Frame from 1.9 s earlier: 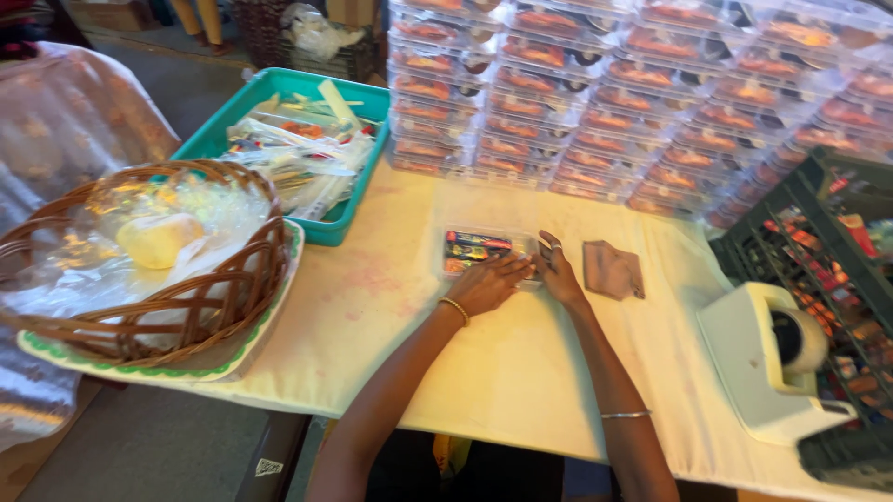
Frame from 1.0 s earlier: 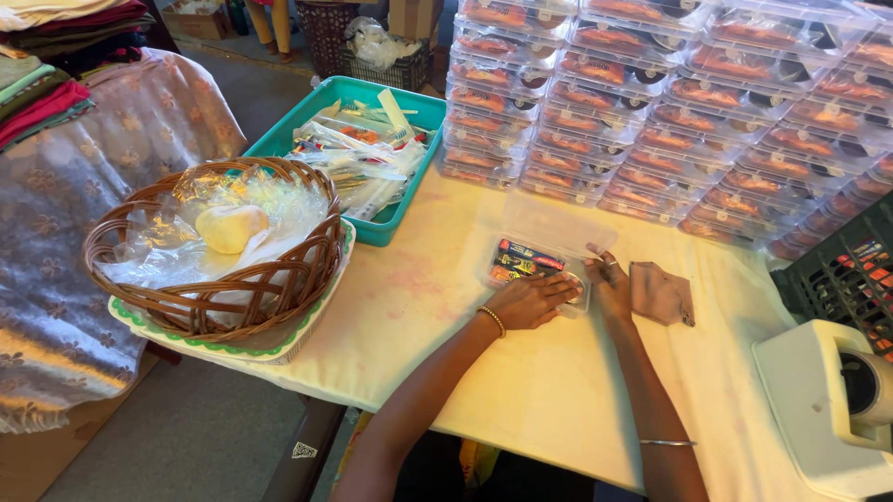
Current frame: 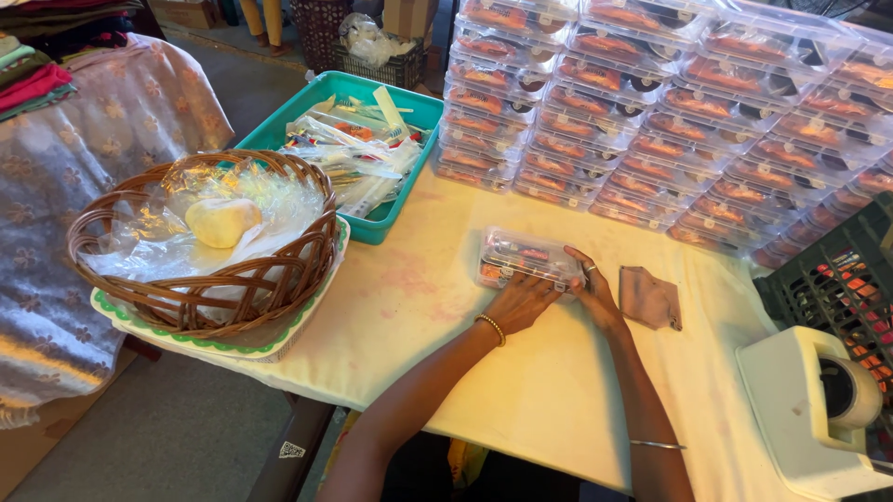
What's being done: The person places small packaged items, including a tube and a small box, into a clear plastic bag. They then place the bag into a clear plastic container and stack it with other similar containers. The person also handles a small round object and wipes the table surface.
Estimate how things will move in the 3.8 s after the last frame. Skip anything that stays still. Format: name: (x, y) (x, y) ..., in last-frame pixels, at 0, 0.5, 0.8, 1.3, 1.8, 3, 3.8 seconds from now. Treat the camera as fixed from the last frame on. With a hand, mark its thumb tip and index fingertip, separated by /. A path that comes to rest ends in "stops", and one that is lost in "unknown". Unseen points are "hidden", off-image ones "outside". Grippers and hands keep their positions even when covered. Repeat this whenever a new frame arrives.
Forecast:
clear plastic container with lid: (530, 262) (530, 266) (533, 267) (537, 268) (527, 269) (531, 266) outside
left hand: (541, 301)/(556, 284) (541, 305)/(564, 284) (545, 312)/(558, 291) (542, 272)/(541, 268) (499, 255)/(478, 231) (510, 259)/(492, 232) (597, 327)/(603, 315)
right hand: (567, 282)/(565, 250) (582, 267)/(565, 253) (581, 266)/(567, 252) (592, 264)/(568, 255) (562, 282)/(565, 258) (544, 308)/(574, 243) outside

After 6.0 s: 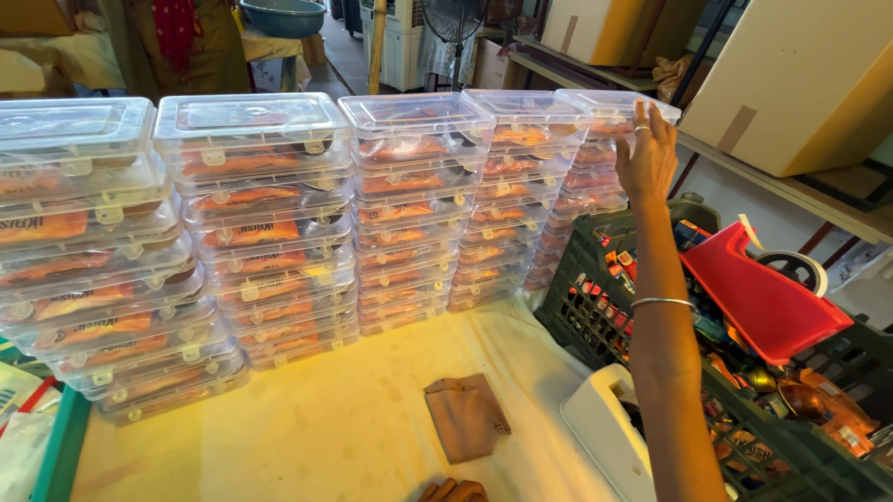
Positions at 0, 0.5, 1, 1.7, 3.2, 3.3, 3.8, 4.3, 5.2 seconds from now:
clear plastic container with lid: (617, 113) (618, 127) (594, 120) stops
orange packet: hidden hidden hidden hidden (584, 305) (559, 335) (477, 394) stops
dark green tube: hidden hidden hidden hidden (592, 290) (556, 318) (484, 355) stops
small red box: hidden hidden hidden hidden (620, 276) (587, 306) (523, 394) (530, 368) (530, 368)
right hand: (619, 141)/(640, 99) (624, 159)/(656, 107) (656, 319)/(666, 314) (638, 302)/(628, 325) (621, 326)/(634, 317) (592, 350)/(592, 341) (530, 372)/(535, 345) (673, 231)/(667, 222) (647, 274)/(664, 238)

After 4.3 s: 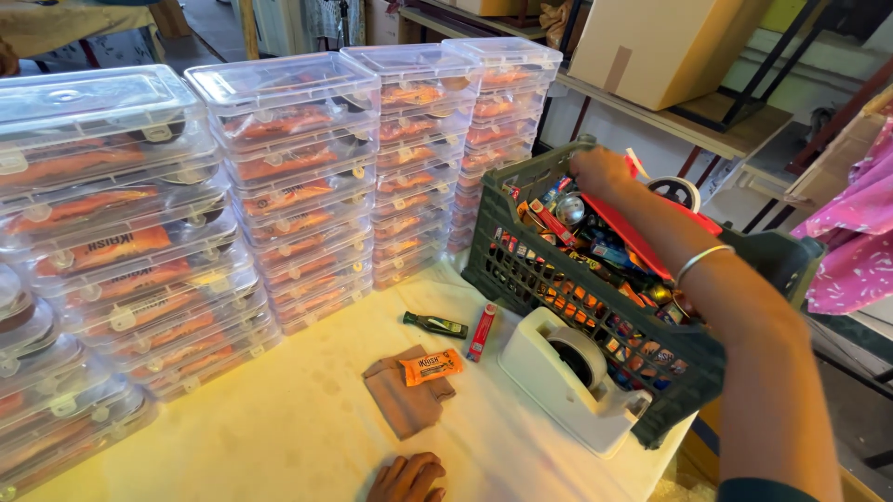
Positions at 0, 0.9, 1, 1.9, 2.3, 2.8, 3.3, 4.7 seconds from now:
folded brown cloth: (405, 393) (405, 393) (405, 393) (405, 393) (405, 393) (405, 393) (372, 357) outside
small dark green round object: hidden hidden hidden hidden (535, 205) (332, 385) (288, 432) hidden
left hand: (441, 490)/(437, 472) (441, 473)/(442, 469) (441, 471)/(442, 467) (443, 476)/(440, 460) (439, 470)/(436, 459) (387, 471)/(386, 452) (293, 464)/(261, 430) outside/(212, 467)
right hand: (580, 176)/(574, 169) (564, 220)/(574, 185) (568, 223)/(574, 204) (559, 251)/(533, 231) (547, 242)/(528, 214) (331, 409)/(315, 362) (355, 360)/(369, 344) outside

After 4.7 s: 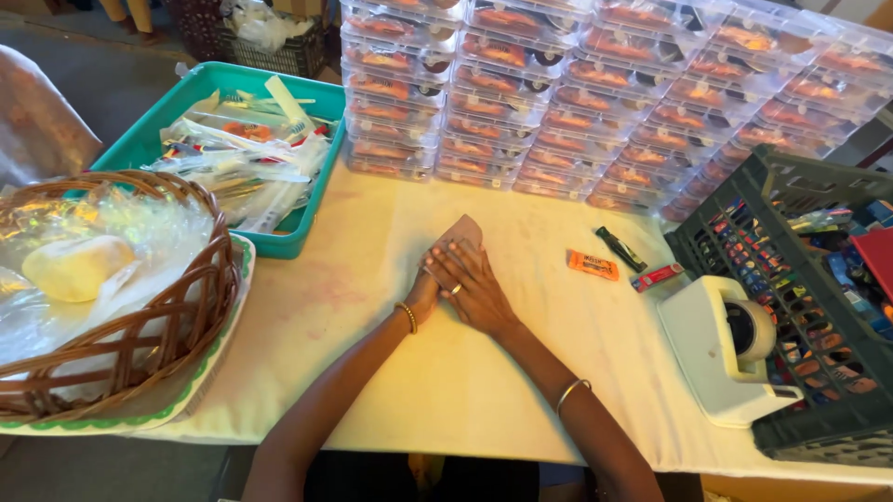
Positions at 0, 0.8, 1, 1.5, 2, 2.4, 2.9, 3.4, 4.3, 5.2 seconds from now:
folded brown cloth: (459, 241) (473, 228) (448, 226) (448, 227) (481, 233) (452, 235) stops
small dark green round object: hidden (464, 235) (465, 237) (466, 241) (468, 245) hidden hidden hidden (436, 241) (442, 237)
left hand: (439, 250)/(453, 243) (469, 243)/(468, 221) (440, 229)/(456, 239) (438, 230)/(445, 226) (473, 257)/(473, 234) (455, 242)/(459, 256) (452, 244)/(453, 243) (433, 230)/(451, 234) (434, 227)/(443, 219) (438, 231)/(448, 223)
right hand: (441, 292)/(429, 262) (487, 223)/(473, 210) (447, 245)/(437, 220) (447, 242)/(451, 216) (487, 227)/(469, 214) (453, 241)/(439, 227) (442, 250)/(435, 227) (460, 237)/(461, 224) (459, 242)/(457, 226) (459, 244)/(454, 232)

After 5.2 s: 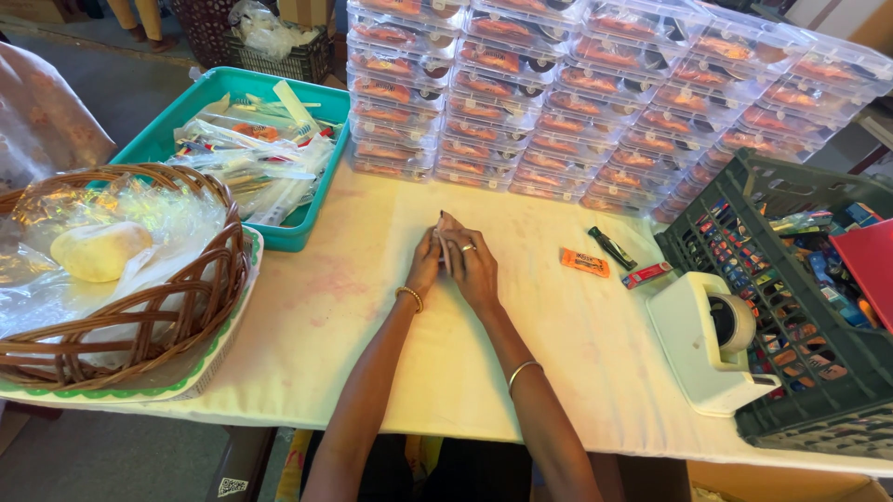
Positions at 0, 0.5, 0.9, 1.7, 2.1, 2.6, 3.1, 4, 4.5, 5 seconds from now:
folded brown cloth: (446, 234) (456, 230) (453, 236) (456, 229) (442, 226) (463, 223) (447, 221) (454, 226) (479, 242) (456, 231)
small dark green round object: (440, 237) (443, 234) (447, 249) (446, 241) (452, 240) (462, 240) (454, 243) (441, 248) (469, 247) (450, 254)
left hand: (436, 231)/(446, 224) (437, 228)/(443, 216) (444, 231)/(458, 237) (454, 247)/(455, 225) (441, 239)/(449, 240) (472, 258)/(451, 223) (456, 243)/(445, 228) (460, 245)/(456, 229) (464, 263)/(470, 234) (457, 251)/(457, 248)
right hand: (456, 242)/(451, 230) (464, 239)/(461, 224) (470, 232)/(463, 218) (459, 232)/(458, 211) (438, 242)/(434, 218) (480, 227)/(468, 219) (449, 235)/(447, 209) (461, 229)/(454, 216) (491, 226)/(465, 238) (460, 230)/(454, 215)

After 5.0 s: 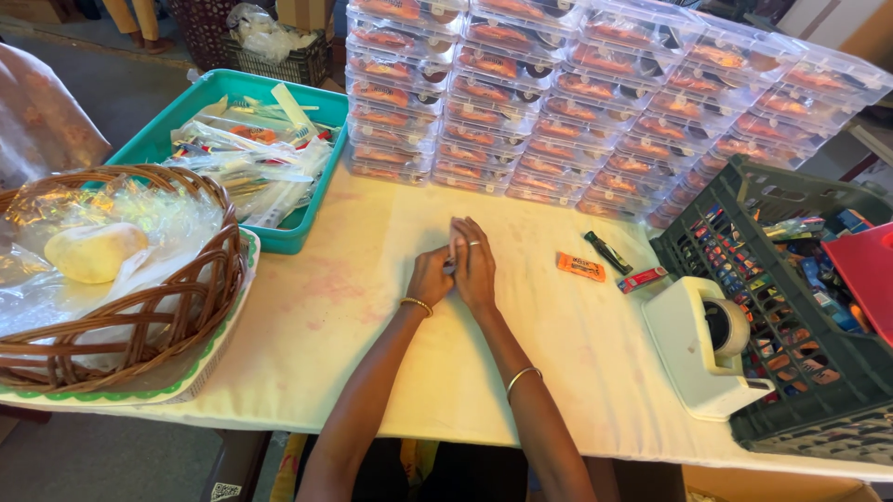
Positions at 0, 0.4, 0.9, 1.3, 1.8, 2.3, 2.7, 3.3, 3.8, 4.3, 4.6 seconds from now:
folded brown cloth: (456, 238) (472, 243) (479, 243) (453, 240) (481, 242) (461, 235) (461, 234) (471, 240) (451, 230) (473, 243) (456, 231)
small dark green round object: (449, 261) (462, 259) (468, 251) (469, 254) (470, 257) (462, 256) (446, 254) (479, 254) (473, 252) (467, 251) hidden
left hand: (456, 259)/(456, 255) (464, 273)/(471, 247) (459, 265)/(469, 236) (456, 257)/(452, 256) (466, 272)/(473, 240) (461, 268)/(468, 239) (457, 255)/(461, 242) (465, 271)/(484, 238) (437, 250)/(446, 249) (458, 250)/(466, 241) (445, 253)/(455, 256)
right hand: (460, 238)/(454, 223) (484, 232)/(470, 239) (488, 234)/(468, 238) (452, 245)/(449, 231) (485, 232)/(472, 238) (479, 233)/(464, 238) (460, 238)/(453, 224) (500, 231)/(478, 230) (438, 251)/(432, 232) (491, 232)/(474, 240) (445, 249)/(443, 230)

